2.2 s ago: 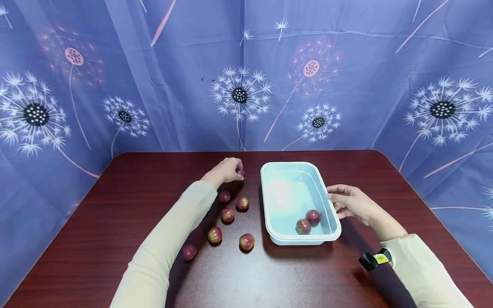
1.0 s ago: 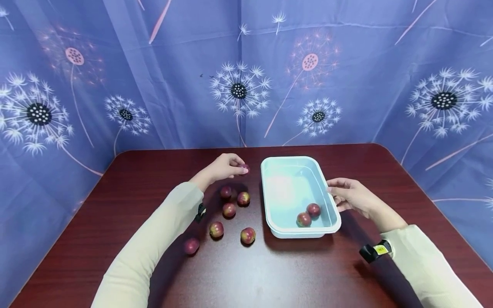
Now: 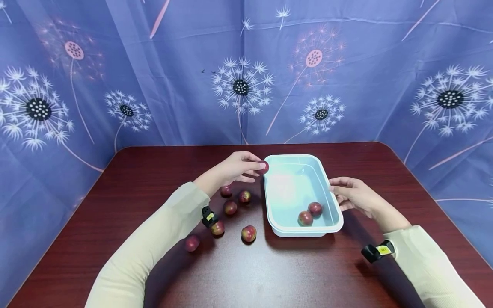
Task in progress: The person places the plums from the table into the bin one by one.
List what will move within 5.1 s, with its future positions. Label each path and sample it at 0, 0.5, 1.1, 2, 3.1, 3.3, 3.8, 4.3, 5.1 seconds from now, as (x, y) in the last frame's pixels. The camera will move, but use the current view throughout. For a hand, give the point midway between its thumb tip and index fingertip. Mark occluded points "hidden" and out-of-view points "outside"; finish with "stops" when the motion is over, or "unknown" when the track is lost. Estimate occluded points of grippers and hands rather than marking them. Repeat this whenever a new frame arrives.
red plum: (263, 168) (273, 170) (291, 178) (302, 192) (298, 206) (298, 206) (296, 205) (294, 201) (294, 201)
left hand: (266, 165) (277, 167) (295, 175) (307, 192) (304, 204) (304, 204) (303, 203) (302, 197) (299, 185)

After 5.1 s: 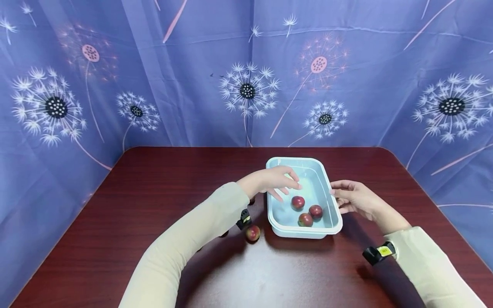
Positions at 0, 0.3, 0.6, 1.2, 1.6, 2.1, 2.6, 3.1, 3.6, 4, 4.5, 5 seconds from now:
left hand: (303, 186) (300, 188) (295, 187) (281, 193) (270, 201) (257, 214) (257, 230) (257, 237) (257, 237) (257, 236) (256, 231) (258, 225)

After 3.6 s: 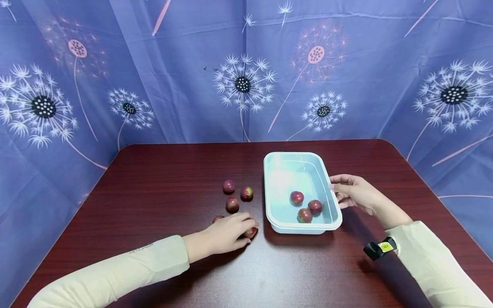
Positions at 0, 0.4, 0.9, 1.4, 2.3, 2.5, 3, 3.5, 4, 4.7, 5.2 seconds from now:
red and yellow plum: (250, 230) (247, 231) (246, 227) (248, 223) (252, 209) (255, 200) (268, 188) (282, 181) (293, 184) (300, 194) (304, 202)
left hand: (255, 235) (255, 233) (254, 229) (255, 223) (257, 203) (259, 195) (273, 184) (286, 177) (299, 181) (307, 193) (310, 201)

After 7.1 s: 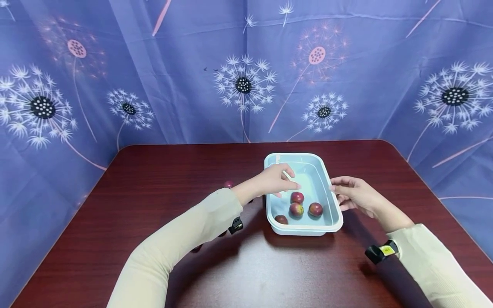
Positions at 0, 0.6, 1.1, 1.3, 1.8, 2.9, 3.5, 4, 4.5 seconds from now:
left hand: (299, 183) (285, 177) (270, 175) (263, 175) (248, 179) (238, 187) (234, 189) (233, 189) (233, 184)

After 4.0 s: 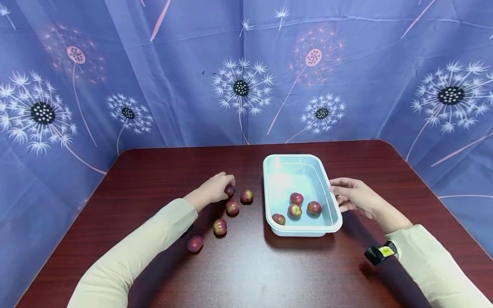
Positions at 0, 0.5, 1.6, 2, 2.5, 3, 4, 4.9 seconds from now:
dark red and yellow plum: (229, 189) (227, 185) (234, 181) (238, 179) (242, 176) (250, 172) (274, 167) (298, 175)
left hand: (232, 191) (232, 186) (237, 178) (238, 176) (245, 172) (253, 168) (280, 163) (304, 172)

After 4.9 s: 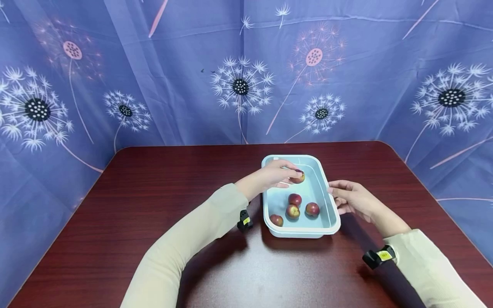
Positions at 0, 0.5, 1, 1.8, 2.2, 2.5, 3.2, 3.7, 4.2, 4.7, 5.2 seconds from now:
dark red and yellow plum: (297, 176) (301, 177) (297, 179) (295, 188) (295, 188) (290, 187) stops
left hand: (303, 173) (307, 174) (304, 177) (300, 189) (297, 189) (294, 184) (297, 172) (288, 169) (273, 176) (252, 200) (230, 223)

